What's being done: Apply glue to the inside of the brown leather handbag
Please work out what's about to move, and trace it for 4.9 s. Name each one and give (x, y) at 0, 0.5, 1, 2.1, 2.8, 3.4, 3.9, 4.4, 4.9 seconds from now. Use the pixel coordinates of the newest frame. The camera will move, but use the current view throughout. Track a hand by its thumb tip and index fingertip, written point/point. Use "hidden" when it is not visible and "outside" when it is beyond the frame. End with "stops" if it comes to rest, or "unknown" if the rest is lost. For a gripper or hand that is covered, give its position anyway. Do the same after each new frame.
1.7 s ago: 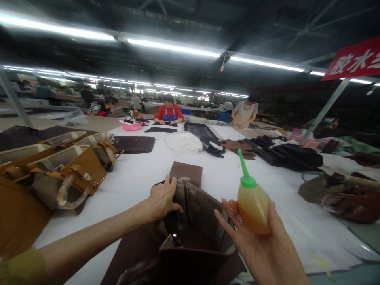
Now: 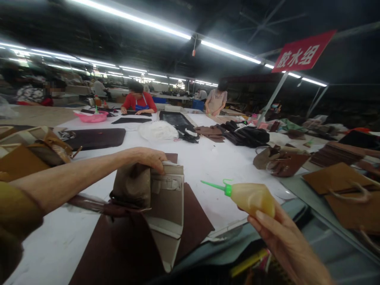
brown leather handbag with olive sides: (145, 214) (149, 222) (154, 220) (156, 215) (155, 220) stops
glue squeeze bottle with green nozzle: (251, 199) (240, 207) (238, 197) (234, 195) (234, 195) (233, 196) (231, 204) stops
left hand: (161, 176)/(162, 178) (173, 186)/(172, 186) (174, 187)/(175, 187) (174, 190)/(175, 190) stops
right hand: (252, 206)/(251, 190) (243, 213)/(241, 204) (240, 201)/(242, 190) (239, 193)/(237, 185) (236, 198)/(240, 188) (234, 199)/(241, 189) (233, 209)/(242, 197) stops

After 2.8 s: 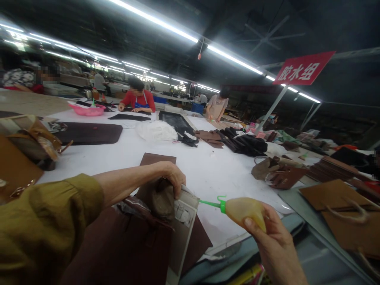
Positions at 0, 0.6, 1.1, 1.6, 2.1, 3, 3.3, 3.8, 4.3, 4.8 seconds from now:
glue squeeze bottle with green nozzle: (243, 212) (241, 213) (238, 221) (239, 224) (238, 223) (234, 234) (238, 226) (234, 235) (228, 252) (225, 273)
right hand: (246, 216)/(248, 203) (244, 217)/(249, 204) (241, 228)/(250, 213) (243, 229)/(248, 215) (243, 228)/(246, 213) (238, 239)/(241, 223) (242, 229)/(246, 217) (237, 239)/(240, 225) (231, 261)/(236, 240) (227, 282)/(232, 259)

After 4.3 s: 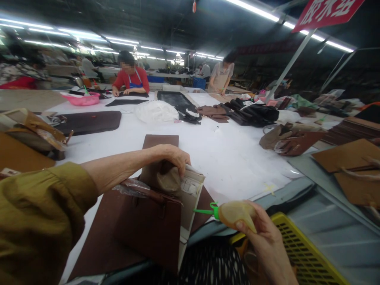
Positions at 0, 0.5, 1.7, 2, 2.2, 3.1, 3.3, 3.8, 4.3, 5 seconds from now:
brown leather handbag with olive sides: (161, 207) (162, 209) (158, 209) (152, 196) (151, 192) (139, 216) (137, 217) (136, 219) (135, 220) (134, 224)
glue squeeze bottle with green nozzle: (235, 215) (231, 231) (230, 239) (244, 224) (234, 212) (210, 197) (210, 198) (208, 205) (208, 209) (207, 215)
left hand: (181, 178)/(183, 178) (182, 179)/(184, 178) (179, 178)/(183, 179) (173, 168)/(179, 171) (168, 169)/(173, 169) (163, 190)/(169, 181) (163, 191)/(169, 182) (162, 192)/(170, 183) (161, 194)/(167, 186) (160, 201)/(165, 192)
right hand: (237, 222)/(242, 204) (233, 238)/(239, 220) (234, 246)/(235, 224) (249, 226)/(246, 210) (238, 214)/(238, 202) (211, 197)/(215, 188) (211, 198)/(215, 189) (209, 205)/(213, 195) unknown

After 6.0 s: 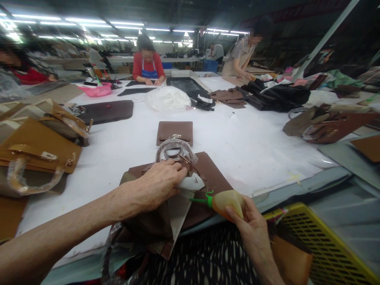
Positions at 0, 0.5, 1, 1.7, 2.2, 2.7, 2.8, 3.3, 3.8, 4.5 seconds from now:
glue squeeze bottle with green nozzle: (227, 204) (225, 212) (222, 231) (222, 228) (225, 228) (221, 238) (222, 245) (224, 242) (222, 246) (222, 246)
right hand: (228, 205)/(232, 194) (227, 212)/(229, 200) (224, 234)/(224, 218) (224, 229)/(228, 213) (226, 230)/(230, 215) (223, 238)/(225, 223) (223, 241)/(223, 227) (227, 238)/(223, 229) (226, 237)/(219, 234) (225, 239)/(217, 235)

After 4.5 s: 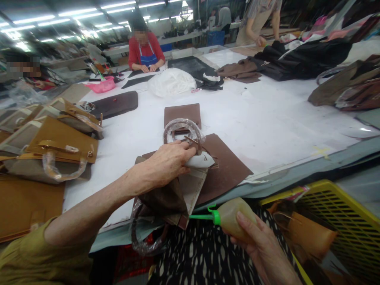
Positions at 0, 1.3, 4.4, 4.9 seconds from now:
brown leather handbag with olive sides: (170, 187) (169, 187) (189, 151) (180, 159)
glue squeeze bottle with green nozzle: (236, 219) (240, 215) outside (228, 85)
left hand: (189, 168)/(190, 162) (188, 168)/(190, 161) (223, 178)/(220, 173) unknown
right hand: (239, 212)/(231, 210) (241, 213)/(242, 205) outside (243, 76)/(220, 86)

